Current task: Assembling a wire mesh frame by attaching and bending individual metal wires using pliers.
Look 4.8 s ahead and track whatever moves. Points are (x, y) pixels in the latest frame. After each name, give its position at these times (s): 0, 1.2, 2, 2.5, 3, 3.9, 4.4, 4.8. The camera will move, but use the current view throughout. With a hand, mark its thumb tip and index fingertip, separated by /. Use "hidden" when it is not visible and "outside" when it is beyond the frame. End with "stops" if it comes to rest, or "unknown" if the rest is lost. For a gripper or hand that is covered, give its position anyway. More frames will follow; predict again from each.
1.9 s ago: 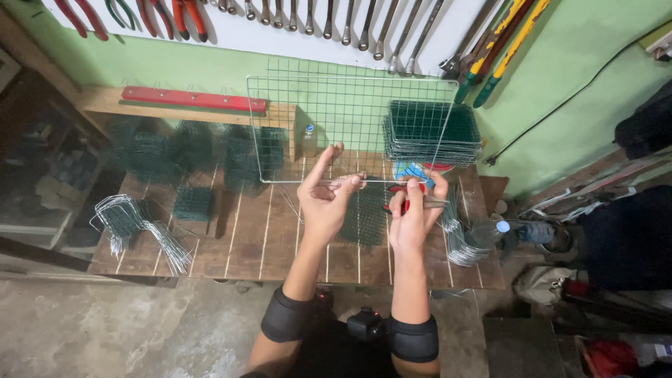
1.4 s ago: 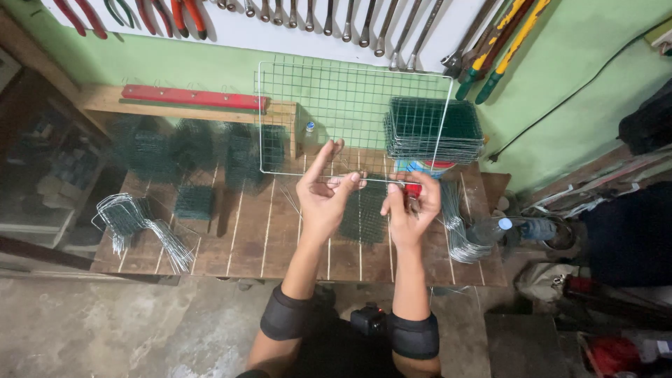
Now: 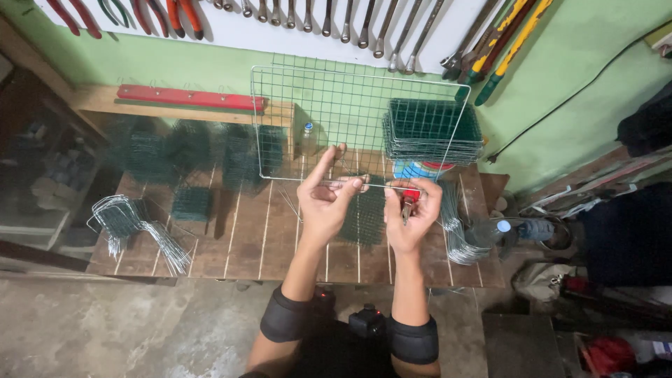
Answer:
green wire mesh panel with rectangular wire frame: (357, 126) (332, 109) (320, 113) (298, 112) (294, 114) (308, 115) stops
small red-handled pliers: (408, 201) (382, 181) (368, 187) (361, 188) (348, 187) (346, 187) (341, 188) (337, 186)
left hand: (355, 182)/(332, 145) (329, 164)/(307, 129) (314, 167)/(272, 133) (321, 165)/(316, 140) (322, 168)/(313, 142) (327, 173)/(318, 146) stops
right hand: (391, 191)/(415, 180) (365, 175)/(390, 156) (358, 178)/(371, 166) (345, 181)/(352, 178) (334, 182)/(341, 186) (342, 178)/(336, 183) (339, 181)/(328, 180) (340, 178)/(325, 174)

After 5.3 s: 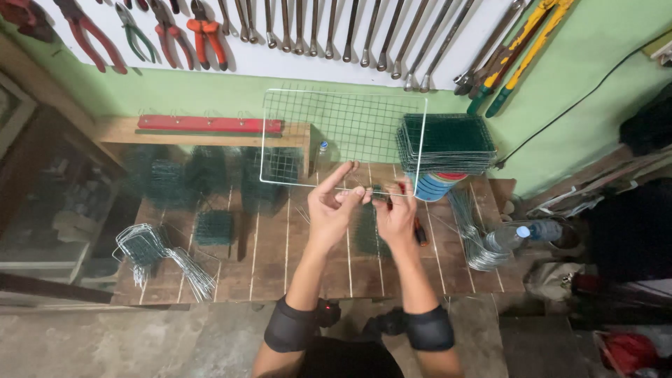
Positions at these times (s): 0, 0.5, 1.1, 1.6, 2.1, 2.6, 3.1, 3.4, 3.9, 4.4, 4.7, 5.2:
green wire mesh panel with rectangular wire frame: (344, 141) (353, 152) (357, 153) (349, 141) (350, 138) (359, 139) (375, 138) (391, 141) (401, 144) (406, 143) (412, 143) (413, 143)
small red-handled pliers: (390, 197) (398, 185) (399, 185) (395, 191) (403, 210) (409, 202) (433, 203) (446, 204) (455, 207) (461, 207) (467, 209) (467, 212)
left hand: (360, 190)/(351, 162) (363, 191)/(356, 165) (368, 191)/(359, 166) (369, 189)/(359, 161) (368, 192)/(356, 162) (342, 185)/(329, 158) (352, 185)/(343, 161) (361, 186)/(355, 164) (379, 192)/(374, 170) (386, 194)/(380, 173) (393, 195)/(385, 171) (396, 197)/(388, 174)
right hand: (378, 192)/(384, 185) (373, 202)/(392, 182) (375, 201)/(395, 185) (374, 193)/(388, 182) (416, 196)/(402, 188) (421, 187)/(415, 193) (435, 186)/(423, 185) (450, 190)/(443, 196) (460, 191)/(451, 198) (463, 193)/(455, 193) (467, 194)/(459, 193) (469, 196)/(461, 199)

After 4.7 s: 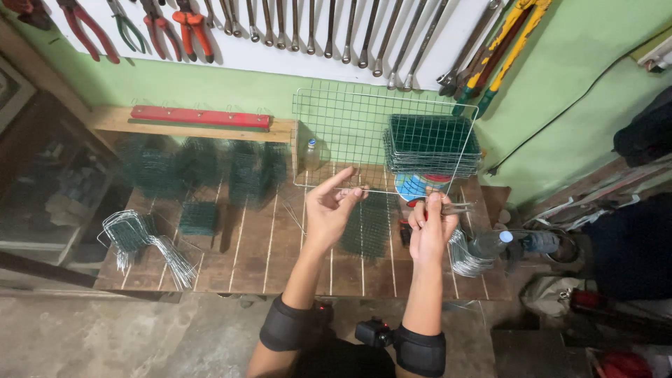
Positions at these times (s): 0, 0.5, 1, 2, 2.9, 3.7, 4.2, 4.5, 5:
green wire mesh panel with rectangular wire frame: (380, 141) (382, 141) (383, 148) (385, 150) (386, 148) (375, 146) (384, 155) (391, 156) (394, 157)
small red-handled pliers: (435, 209) (435, 212) (400, 218) (395, 218) (393, 214) (389, 215) (398, 194) (400, 192) (403, 191)
left hand: (359, 192)/(353, 168) (363, 194)/(356, 171) (367, 197)/(358, 174) (369, 200)/(361, 178) (369, 199)/(363, 180) (358, 198)/(348, 174) (362, 203)/(353, 177) (365, 205)/(358, 178) (369, 203)/(361, 177)
right hand: (436, 194)/(428, 193) (438, 196)/(431, 199) (378, 205)/(382, 199) (379, 204)/(383, 202) (382, 197)/(383, 200) (375, 219)/(382, 204) (376, 202)/(391, 188) (378, 209)/(394, 181) (378, 211)/(396, 185)

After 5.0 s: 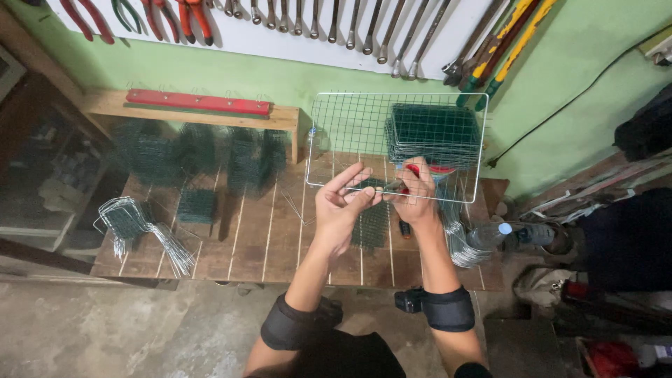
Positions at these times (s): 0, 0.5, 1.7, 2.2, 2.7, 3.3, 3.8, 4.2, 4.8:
green wire mesh panel with rectangular wire frame: (396, 144) (382, 138) (360, 132) (360, 127) (377, 138) (371, 132) (336, 103) (347, 111) (355, 127)
small red-handled pliers: (403, 180) (396, 179) (367, 195) (366, 194) (389, 174) (380, 170) (359, 187) (366, 182) (372, 187)
left hand: (369, 191)/(361, 164) (362, 187)/(351, 162) (350, 185)/(340, 164) (347, 182)/(335, 160) (351, 182)/(339, 153) (344, 174)/(332, 147) (321, 159)/(304, 130) (319, 164)/(301, 128) (299, 175)/(297, 146)
right hand: (378, 199)/(396, 174) (370, 192)/(386, 173) (360, 184)/(355, 184) (361, 185)/(353, 188) (364, 190)/(384, 170) (353, 183)/(375, 173) (342, 184)/(355, 168) (371, 165)/(367, 160) (378, 172)/(377, 167)

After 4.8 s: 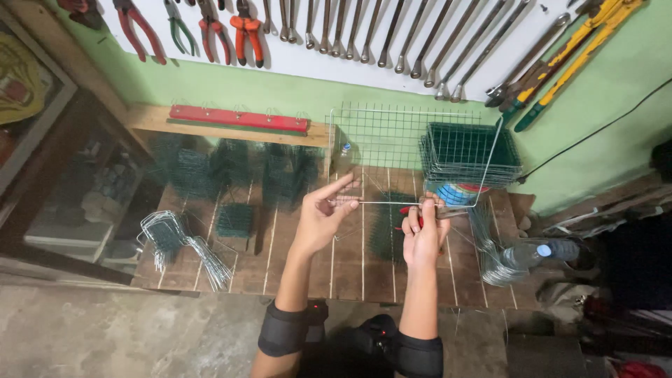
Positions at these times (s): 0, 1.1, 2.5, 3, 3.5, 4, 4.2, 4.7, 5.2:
green wire mesh panel with rectangular wire frame: (410, 156) (421, 155) (418, 143) (436, 163) (442, 172) (433, 161) (437, 151) stops
small red-handled pliers: (423, 214) (396, 220) (391, 212) (410, 196) (412, 200) (404, 207) (406, 207) (401, 214) (409, 210)
left hand: (354, 204)/(352, 174) (368, 201)/(362, 173) (374, 196)/(368, 174) (378, 202)/(373, 175) (382, 207)/(381, 181) (383, 204)/(376, 177) (387, 201)/(378, 175) (389, 202)/(384, 178) (386, 203)/(379, 175)
right hand: (429, 200)/(428, 195) (377, 208)/(377, 205) (383, 206)/(379, 203) (391, 203)/(403, 187) (387, 210)/(402, 197) (391, 201)/(397, 198) (395, 204)/(397, 196) (397, 206)/(391, 206) (396, 207)/(405, 197)

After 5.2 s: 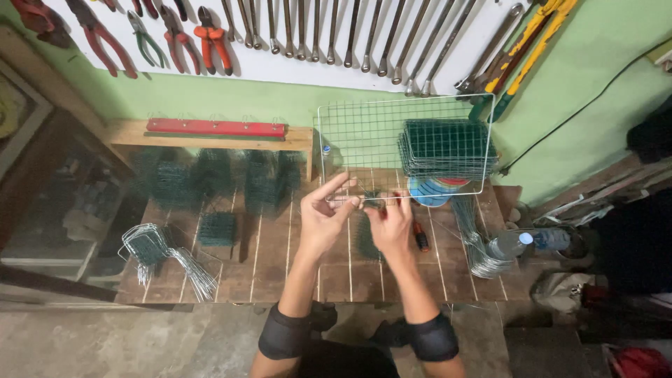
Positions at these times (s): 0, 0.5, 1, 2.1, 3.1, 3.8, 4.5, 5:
green wire mesh panel with rectangular wire frame: (403, 147) (425, 155) (434, 176) (395, 146) (394, 157) (392, 196) (366, 158) (367, 160)
small red-handled pliers: (381, 207) (400, 196) (395, 196) (375, 217) (440, 212) (451, 220) (427, 217) (436, 216)
left hand: (356, 200)/(348, 173) (364, 207)/(358, 175) (365, 212)/(364, 183) (350, 200)/(339, 170) (337, 190)/(303, 157) (347, 214)/(349, 197) (375, 211)/(364, 188) (381, 209)/(372, 190)
right hand: (368, 204)/(378, 193) (376, 210)/(393, 190) (376, 221)/(389, 195) (359, 219)/(374, 200) (442, 198)/(438, 200) (464, 201)/(451, 191) (414, 212)/(412, 207) (423, 213)/(436, 188)

